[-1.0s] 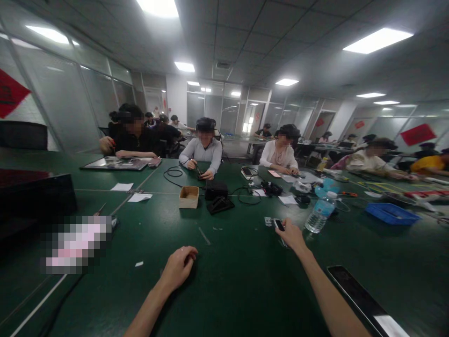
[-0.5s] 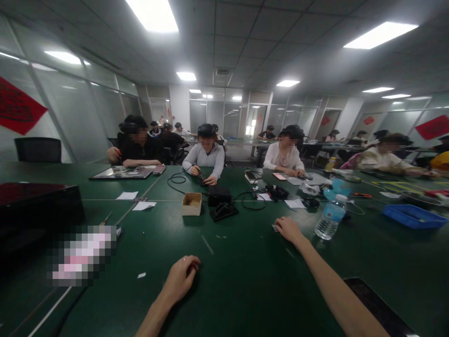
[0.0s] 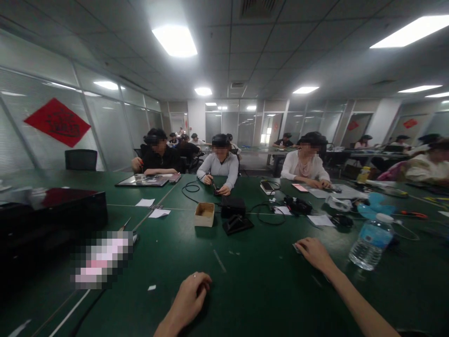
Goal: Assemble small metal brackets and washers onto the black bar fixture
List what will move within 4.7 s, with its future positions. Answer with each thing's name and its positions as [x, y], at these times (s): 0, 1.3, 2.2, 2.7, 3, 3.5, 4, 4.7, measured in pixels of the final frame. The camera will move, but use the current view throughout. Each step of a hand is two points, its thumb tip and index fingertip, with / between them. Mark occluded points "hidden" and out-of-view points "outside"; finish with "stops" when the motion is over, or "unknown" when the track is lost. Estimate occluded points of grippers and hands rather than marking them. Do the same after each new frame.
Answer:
right hand: [297, 245]/[297, 246] [305, 247]/[298, 241] [307, 248]/[299, 239] unknown

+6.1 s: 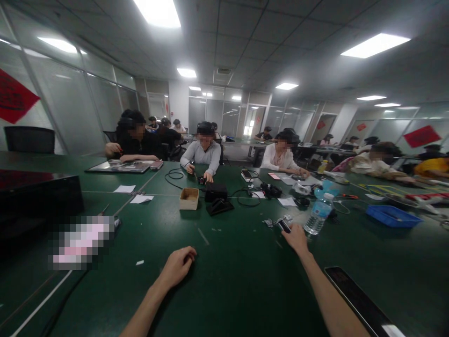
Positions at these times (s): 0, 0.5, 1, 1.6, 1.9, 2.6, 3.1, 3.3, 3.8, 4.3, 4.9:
black bar fixture with silver frame: [286, 228] [284, 227] [286, 229] [288, 231] [270, 240] [211, 271] [211, 276] [207, 279] [205, 276] stops
left hand: [189, 259]/[197, 257] [189, 258]/[197, 257] [189, 259]/[197, 258] [189, 259]/[197, 258] [188, 259]/[196, 258] [196, 257]/[198, 259] [197, 259]/[199, 260] [198, 258]/[200, 259] [198, 256]/[200, 257] [196, 252]/[199, 254] [198, 251]/[199, 256]

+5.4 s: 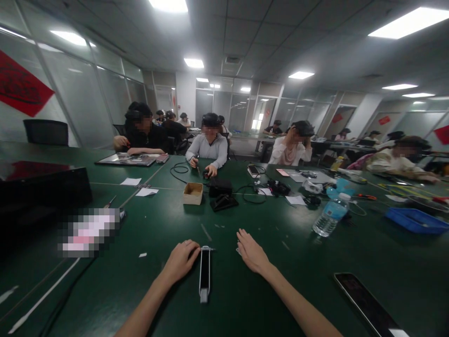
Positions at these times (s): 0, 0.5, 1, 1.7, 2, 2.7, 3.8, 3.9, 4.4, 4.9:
right hand: [238, 242]/[238, 232] [249, 237]/[244, 231] [244, 244]/[239, 244] [237, 245]/[237, 247] [225, 245]/[223, 246] [216, 249]/[210, 250] [213, 256]/[209, 247] [220, 252]/[217, 241] [248, 278]/[245, 272] [250, 277]/[247, 275]

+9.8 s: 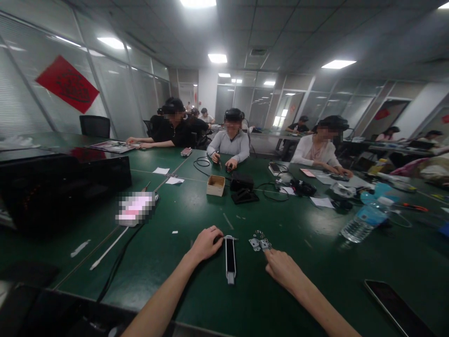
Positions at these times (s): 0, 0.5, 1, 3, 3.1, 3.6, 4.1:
left hand: [222, 238]/[224, 239] [227, 241]/[228, 236] [222, 238]/[225, 236] [149, 198]/[135, 193] [149, 195]/[133, 189] [217, 238]/[219, 235] [222, 237]/[222, 238]
right hand: [272, 263]/[265, 262] [236, 236]/[234, 232] [229, 236]/[228, 235] [234, 238]/[231, 238] [236, 237]/[233, 235] [270, 234]/[263, 233] [265, 235]/[263, 237]

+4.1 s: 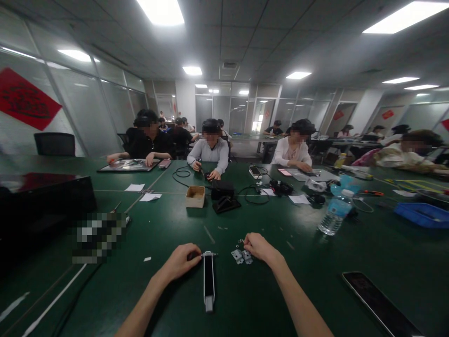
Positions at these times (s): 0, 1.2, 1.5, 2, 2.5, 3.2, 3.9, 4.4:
black bar fixture with silver frame: [208, 280] [210, 280] [210, 280] [206, 284] [190, 285] stops
right hand: [248, 246]/[246, 248] [221, 256]/[216, 256] [221, 255]/[216, 255] [220, 258]/[216, 261] [215, 272]/[209, 280] [219, 270]/[210, 280] [211, 272]/[207, 276] [210, 265]/[208, 266]

